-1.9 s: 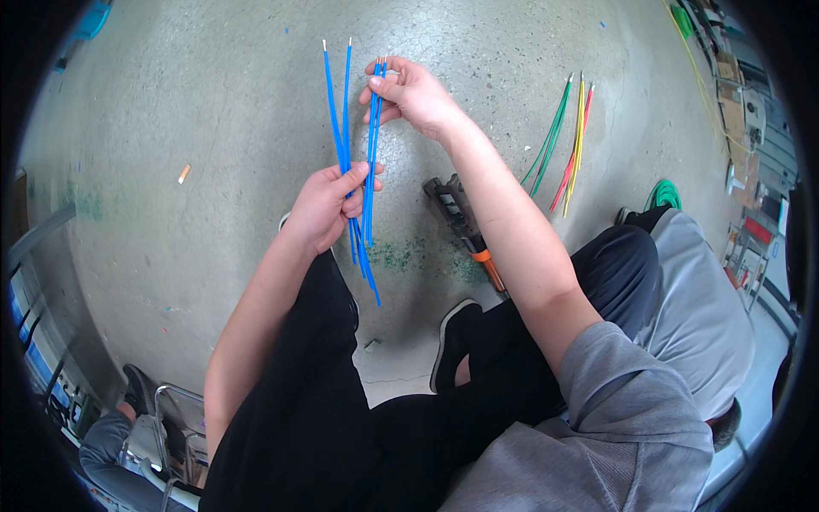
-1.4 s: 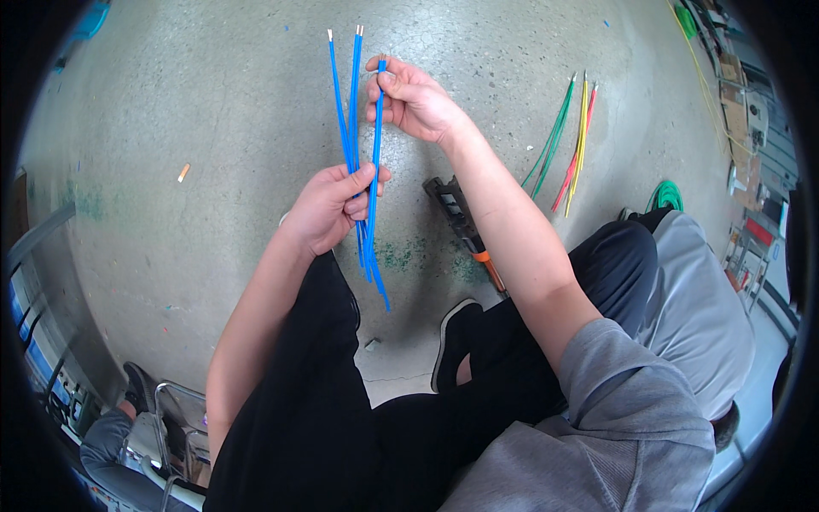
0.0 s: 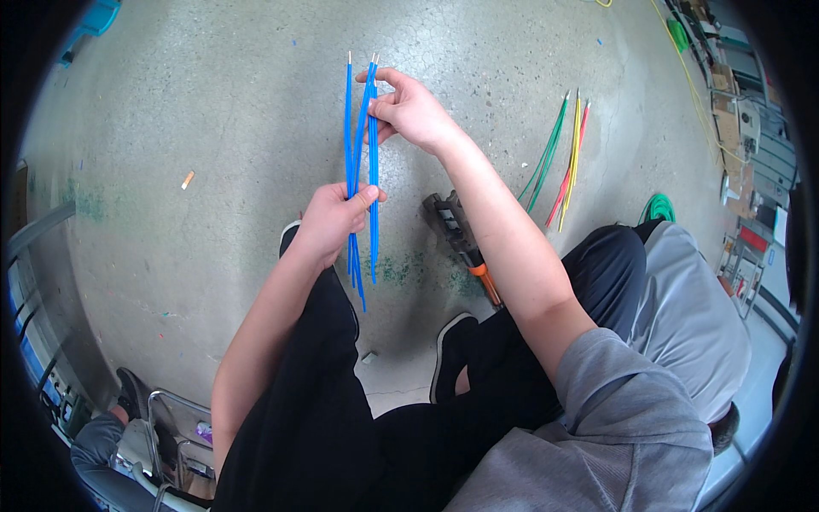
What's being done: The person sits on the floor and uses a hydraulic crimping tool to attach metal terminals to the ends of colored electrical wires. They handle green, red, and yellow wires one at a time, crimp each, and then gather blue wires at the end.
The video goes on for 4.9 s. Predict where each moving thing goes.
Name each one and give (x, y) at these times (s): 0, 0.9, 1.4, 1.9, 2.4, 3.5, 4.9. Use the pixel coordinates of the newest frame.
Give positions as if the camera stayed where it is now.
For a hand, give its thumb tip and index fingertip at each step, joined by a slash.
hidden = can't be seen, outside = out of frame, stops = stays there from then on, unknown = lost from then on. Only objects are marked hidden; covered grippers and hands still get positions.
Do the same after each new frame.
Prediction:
bunch of blue wires: (362, 182) (352, 193) (367, 200) (377, 208) (381, 213) (374, 200) (390, 205)
left hand: (376, 189)/(381, 201) (346, 176)/(368, 179) (370, 190)/(385, 200) (390, 216)/(393, 218) (395, 231)/(400, 234) (372, 210)/(369, 207) (390, 216)/(398, 218)
right hand: (367, 104)/(360, 81) (371, 110)/(364, 117) (349, 129)/(347, 136) (359, 118)/(356, 124) (368, 111)/(364, 122) (367, 122)/(365, 127) (391, 128)/(380, 130)

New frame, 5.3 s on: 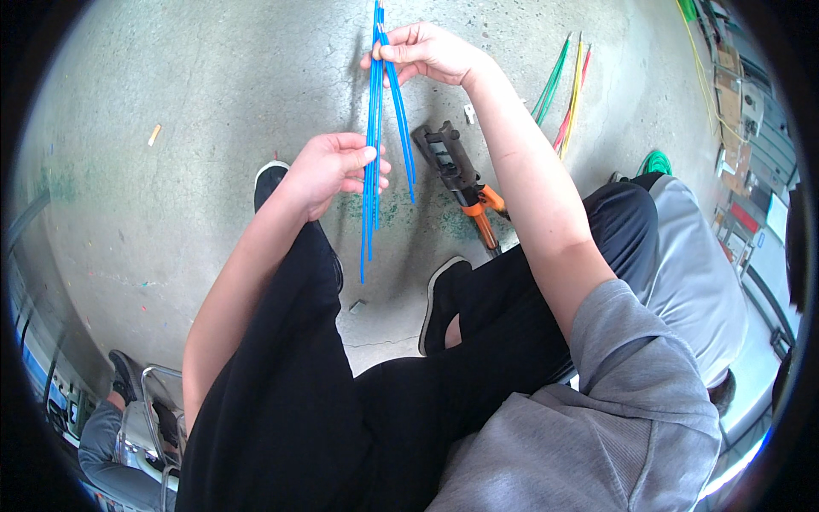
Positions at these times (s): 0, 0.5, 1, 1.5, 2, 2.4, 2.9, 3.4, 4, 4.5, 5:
bunch of blue wires: (374, 136) (375, 133) (361, 135) (361, 130) (359, 130) (367, 128) (369, 135) (366, 134) (367, 135) (359, 137) (356, 134)
left hand: (372, 151)/(382, 153) (376, 141)/(387, 143) (367, 142)/(371, 147) (364, 149)/(368, 151) (362, 147)/(364, 149) (360, 144)/(368, 146) (370, 151)/(375, 150) (366, 128)/(375, 132) (361, 129)/(367, 134) (358, 129)/(365, 133) (352, 127)/(358, 130)
right hand: (378, 54)/(365, 61) (376, 52)/(365, 59) (360, 54)/(350, 61) (372, 24)/(363, 30) (363, 29)/(358, 35) (384, 28)/(372, 34) (367, 33)/(357, 39) (359, 37)/(348, 44) (383, 28)/(371, 34) (359, 37)/(352, 41) (360, 41)/(357, 45)

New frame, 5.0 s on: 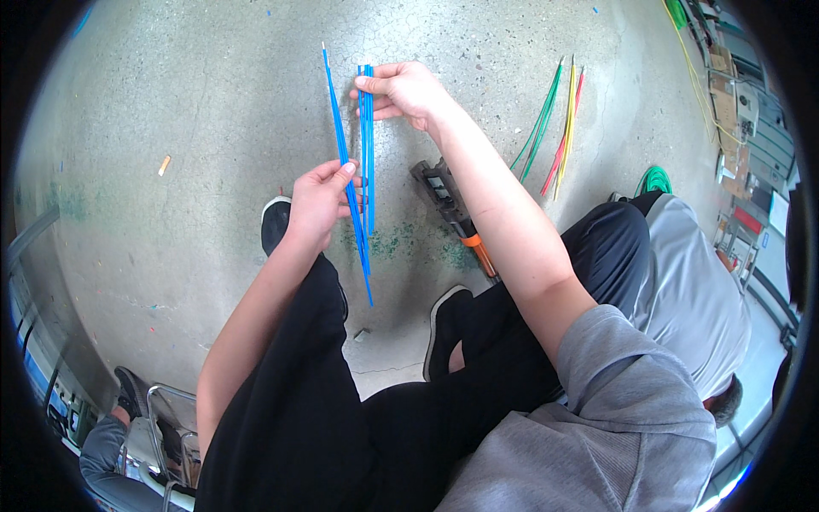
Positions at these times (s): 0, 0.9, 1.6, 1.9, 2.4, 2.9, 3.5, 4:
bunch of blue wires: (357, 172) (361, 179) (371, 174) (371, 174) (396, 144) (399, 145) (401, 165) (395, 157)
left hand: (352, 165)/(359, 167) (360, 171)/(365, 174) (367, 175)/(374, 176) (368, 174)/(376, 177) (388, 156)/(395, 160) (385, 158)/(390, 160) (391, 164)/(395, 162) (400, 157)/(399, 171)
right hand: (358, 80)/(355, 84) (359, 90)/(353, 94) (369, 86)/(362, 90) (367, 85)/(360, 89) (403, 65)/(395, 72) (436, 68)/(421, 72) (447, 88)/(435, 87) (429, 82)/(420, 82)

